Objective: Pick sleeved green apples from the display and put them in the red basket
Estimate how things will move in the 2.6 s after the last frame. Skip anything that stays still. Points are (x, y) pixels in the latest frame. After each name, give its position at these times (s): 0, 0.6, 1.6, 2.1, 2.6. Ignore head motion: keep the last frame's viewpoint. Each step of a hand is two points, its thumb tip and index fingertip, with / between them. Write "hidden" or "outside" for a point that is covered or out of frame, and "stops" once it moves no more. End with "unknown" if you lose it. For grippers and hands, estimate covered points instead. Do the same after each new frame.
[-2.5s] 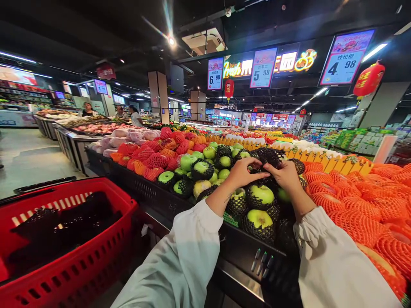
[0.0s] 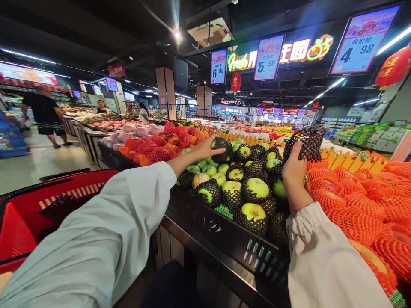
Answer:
green apple in black net: (221, 150) (263, 153) (242, 154) stops
left hand: (225, 152)/(221, 140) (271, 160)/(265, 145) (219, 180)/(217, 177) (221, 185)/(219, 175) (220, 183)/(219, 171)

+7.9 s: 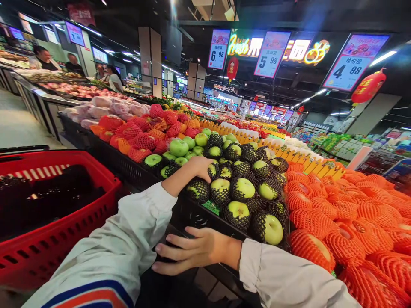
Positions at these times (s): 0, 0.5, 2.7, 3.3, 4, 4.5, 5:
black foam net sleeve: hidden hidden hidden (165, 246) (177, 245) (184, 261) hidden
right hand: (168, 263)/(153, 265) (166, 266)/(153, 269) (179, 263)/(159, 272) (183, 252)/(168, 236) (164, 279)/(179, 248) (188, 269)/(193, 262) unknown

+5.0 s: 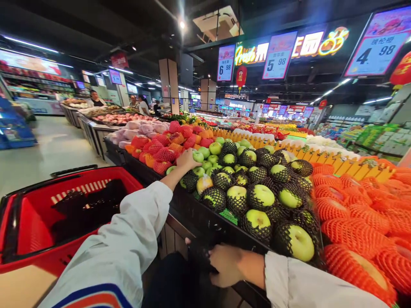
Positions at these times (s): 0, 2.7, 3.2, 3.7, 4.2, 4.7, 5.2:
black foam net sleeve: hidden (184, 240) (195, 249) (200, 241) (188, 192) (232, 160) (240, 165)
green apple: (197, 157) (193, 247) (197, 251) (200, 241) (190, 192) (231, 156) (241, 163)

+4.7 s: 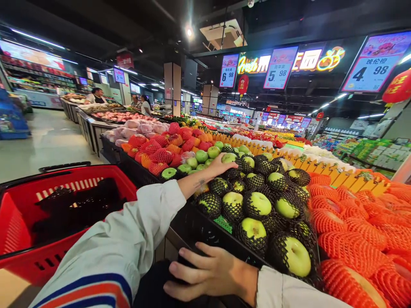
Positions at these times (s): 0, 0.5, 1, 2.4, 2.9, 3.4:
black foam net sleeve: (230, 165) (238, 171) (238, 170) (234, 172) stops
green apple: (229, 161) (239, 168) (239, 167) (234, 169) stops
left hand: (238, 165)/(231, 156) (245, 177)/(235, 161) (242, 177)/(237, 157) (133, 192)/(123, 194) (131, 211)/(124, 210) (123, 191)/(114, 190)
right hand: (180, 286)/(166, 288) (180, 288)/(165, 290) (179, 290)/(166, 289) (182, 297)/(167, 294) (187, 288)/(167, 293) (187, 283)/(167, 286)

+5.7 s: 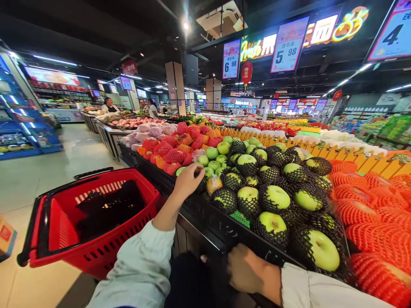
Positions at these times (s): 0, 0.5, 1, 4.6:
black foam net sleeve: (217, 269) (218, 263) (219, 264) (213, 244)
green apple: (196, 171) (198, 170) (197, 168) (214, 245)
left hand: (204, 172)/(204, 171) (215, 173)/(204, 169) (213, 172)/(201, 167) unknown
right hand: (229, 272)/(235, 274) (232, 266)/(236, 272) (231, 266)/(237, 272) (214, 266)/(208, 225)

